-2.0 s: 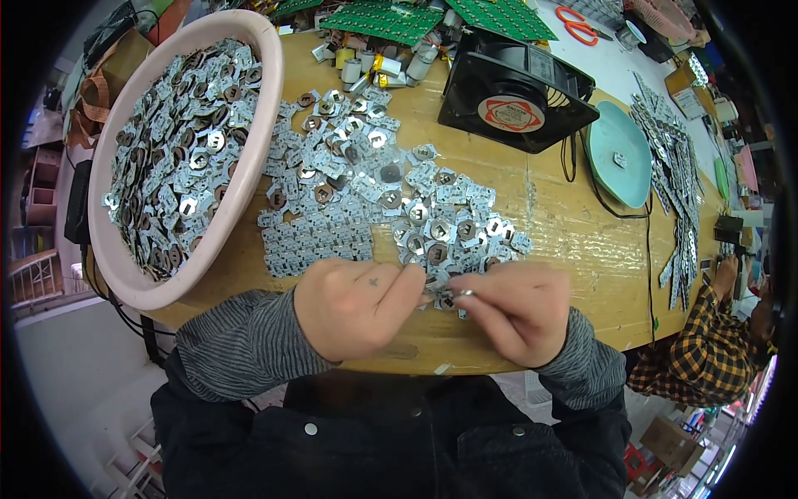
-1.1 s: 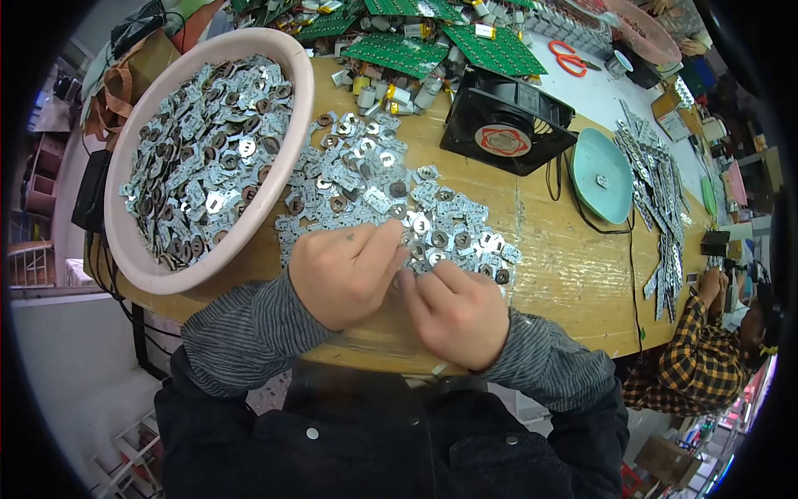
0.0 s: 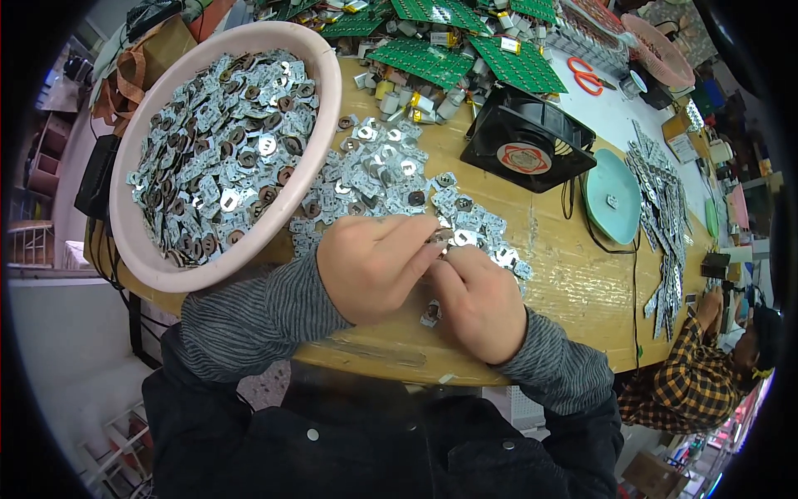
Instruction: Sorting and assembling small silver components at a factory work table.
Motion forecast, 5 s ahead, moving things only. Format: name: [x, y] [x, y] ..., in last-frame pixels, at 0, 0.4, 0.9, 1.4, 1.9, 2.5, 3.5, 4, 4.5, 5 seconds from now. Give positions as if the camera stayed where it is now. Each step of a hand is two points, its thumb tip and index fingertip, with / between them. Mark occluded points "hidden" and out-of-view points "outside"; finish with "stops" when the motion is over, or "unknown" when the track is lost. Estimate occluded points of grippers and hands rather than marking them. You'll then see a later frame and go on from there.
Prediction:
stack of small silver circuit boards: [438, 240] [438, 252] [443, 277] [444, 294] [439, 290] [442, 291] [446, 293] [435, 292] [437, 300] [427, 294]
silver coin cell battery: hidden [495, 251] [468, 276] [467, 293] [449, 296] [468, 282] [486, 262] [467, 279] [447, 297] [461, 292]
left hand: [424, 252]/[431, 226] [432, 267]/[437, 239] [427, 289]/[441, 262] [418, 294]/[438, 270] [415, 294]/[438, 268] [419, 300]/[435, 273] [403, 297]/[427, 275] [409, 294]/[426, 269] [419, 315]/[434, 284] [416, 309]/[430, 278]
right hand: [438, 291]/[444, 282] [489, 263]/[484, 266] [473, 279]/[469, 269] [475, 298]/[470, 281] [457, 306]/[456, 283] [470, 294]/[470, 284] [481, 268]/[483, 276] [474, 284]/[463, 266] [447, 307]/[444, 281] [462, 297]/[465, 284]

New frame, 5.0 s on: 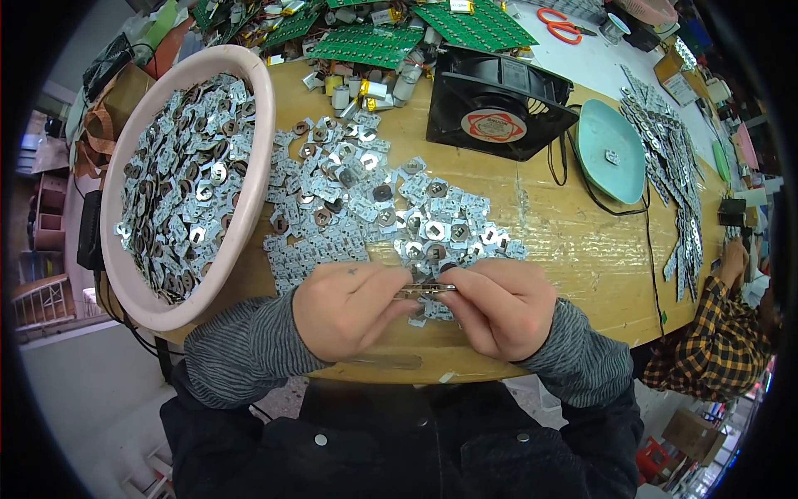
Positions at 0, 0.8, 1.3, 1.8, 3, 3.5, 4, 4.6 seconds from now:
stack of small silver circuit boards: [410, 292] [420, 287] [426, 299] [423, 296] [422, 308] [416, 302] [409, 306] [415, 328]
silver coin cell battery: [444, 287] [453, 275] [453, 277] [463, 247] hidden [436, 300] [453, 297] [443, 317]
small silver LED circuit board: hidden hidden hidden hidden hidden [428, 301] [443, 300] [432, 323]
left hand: [402, 308]/[409, 276] [408, 297]/[404, 273] [405, 304]/[404, 286] [412, 308]/[403, 284] [415, 323]/[416, 292] [411, 315]/[408, 285] [402, 310]/[397, 286] [414, 337]/[404, 305]
right hand: [447, 291]/[445, 278] [451, 285]/[451, 288] [451, 282]/[452, 293] [466, 256]/[459, 257] [447, 317]/[431, 286] [450, 307]/[443, 286] [454, 311]/[453, 295] [448, 327]/[448, 315]

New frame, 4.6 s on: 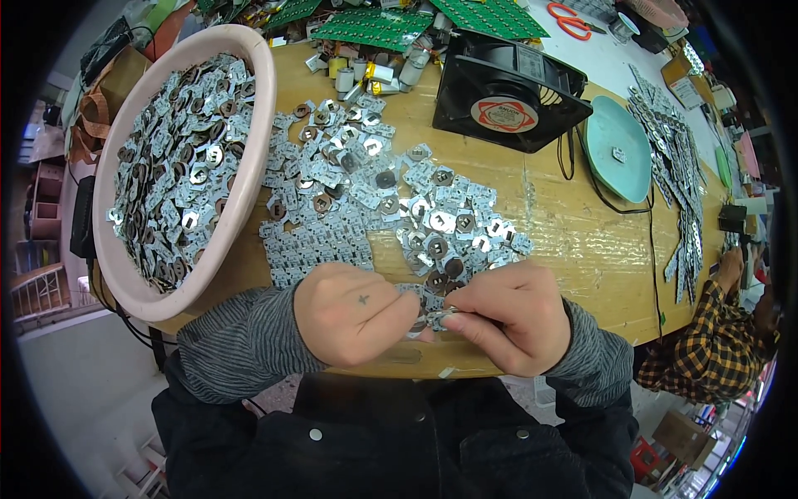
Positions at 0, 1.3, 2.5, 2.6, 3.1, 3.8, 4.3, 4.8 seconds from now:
stack of small silver circuit boards: [418, 322] [423, 324] [421, 308] [419, 308] [423, 316] [422, 296] [396, 294] [425, 310]
silver coin cell battery: [448, 311] [445, 310] [465, 266] [451, 294] [430, 316] [451, 294] [460, 283] [456, 290]
left hand: [415, 331]/[407, 297] [410, 325]/[393, 310] [412, 313]/[378, 303] [414, 315]/[374, 306] [404, 319]/[383, 302] [407, 312]/[402, 293] [386, 300]/[409, 283] [384, 310]/[409, 295]
right hand: [452, 321]/[453, 309] [446, 320]/[459, 320] [459, 277]/[462, 267] [457, 301]/[445, 285] [442, 325]/[426, 303] [451, 302]/[446, 287] [465, 286]/[452, 289] [458, 293]/[450, 293]

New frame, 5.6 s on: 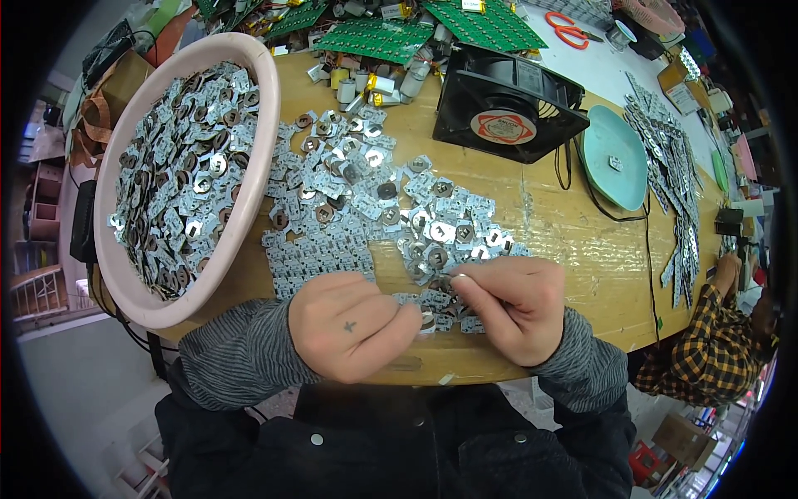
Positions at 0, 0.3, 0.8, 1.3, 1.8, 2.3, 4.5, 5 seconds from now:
stack of small silver circuit boards: [425, 319] [425, 317] [428, 318] [426, 295] [426, 298] stops
silver coin cell battery: [456, 277] [467, 267] [457, 282] [447, 298] [458, 290] [456, 292] [448, 297] [439, 302]
left hand: [384, 327]/[410, 307] [401, 321]/[406, 300] [412, 328]/[416, 304] [397, 298]/[419, 277] [381, 303]/[417, 281] [384, 311]/[417, 287] [400, 307]/[414, 292] [404, 309]/[414, 292]
right hand: [462, 288]/[464, 281] [465, 282]/[459, 265] [444, 326]/[434, 296] [460, 302]/[454, 283] [464, 295]/[460, 293] [461, 297]/[455, 294] [451, 306]/[436, 290] [445, 307]/[427, 287]

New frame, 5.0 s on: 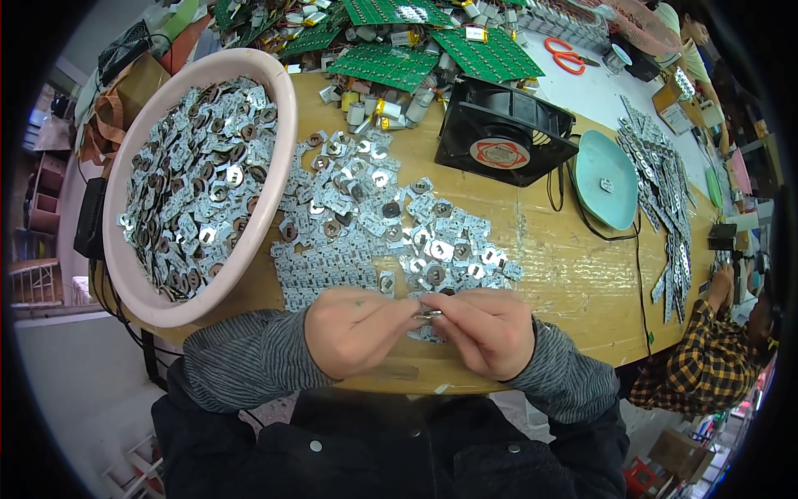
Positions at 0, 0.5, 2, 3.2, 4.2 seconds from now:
silver coin cell battery: [435, 313] [459, 295] [437, 305] [435, 305] [440, 283]
panel of small silver circuit boards: [324, 274] [324, 274] [350, 274] [344, 283] [331, 301]
left hand: [402, 320]/[412, 303] [373, 314]/[369, 268] [339, 293]/[334, 282] [341, 300]/[336, 261] [347, 290]/[332, 270]
right hand: [440, 318]/[424, 299] [452, 309]/[451, 294] [439, 313]/[440, 300] [436, 314]/[437, 298] [445, 292]/[444, 283]

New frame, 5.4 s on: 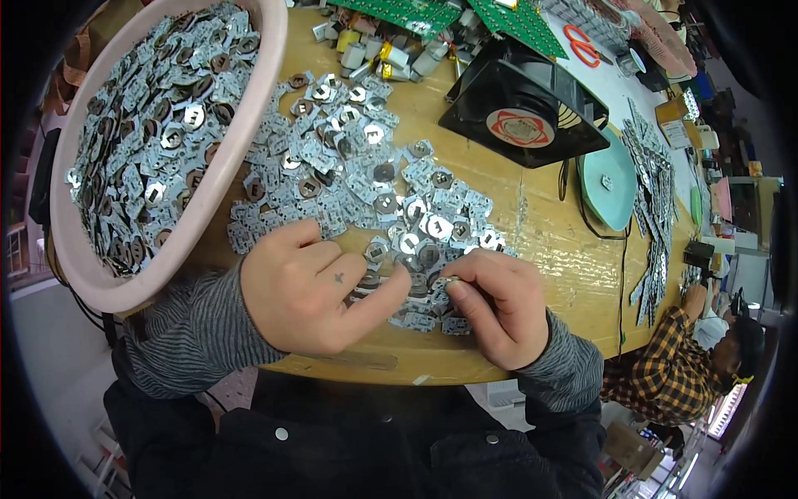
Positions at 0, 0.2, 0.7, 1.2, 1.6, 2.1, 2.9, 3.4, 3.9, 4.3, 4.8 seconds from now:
silver coin cell battery: [451, 279] [448, 281] [451, 276] [473, 262] [433, 292] [438, 310] [460, 302] [452, 307] [457, 300] [449, 303] [450, 302]
panel of small silver circuit boards: [365, 288] [371, 286] [376, 295] [366, 275] [409, 291] [417, 304] [415, 294] [417, 303] stops
small silver LED circuit board: hidden hidden hidden hidden hidden [431, 310] [452, 301] [444, 310] [449, 303] [442, 306] [440, 310]
left hand: [351, 289]/[385, 268] [350, 291]/[389, 269] [352, 291]/[389, 274] [350, 286]/[381, 260] [356, 296]/[380, 263] [375, 300]/[400, 271] [368, 307]/[397, 273] [367, 301]/[381, 274] [365, 304]/[377, 275] [359, 306]/[379, 275] [359, 312]/[382, 282]
right hand: [457, 285]/[448, 280] [453, 288]/[445, 278] [452, 286]/[446, 281] [468, 267]/[465, 262] [447, 297]/[434, 278] [452, 309]/[443, 294] [461, 300]/[457, 285] [446, 313]/[446, 303] [447, 308]/[446, 297] [445, 312]/[444, 303] [442, 312]/[444, 307]

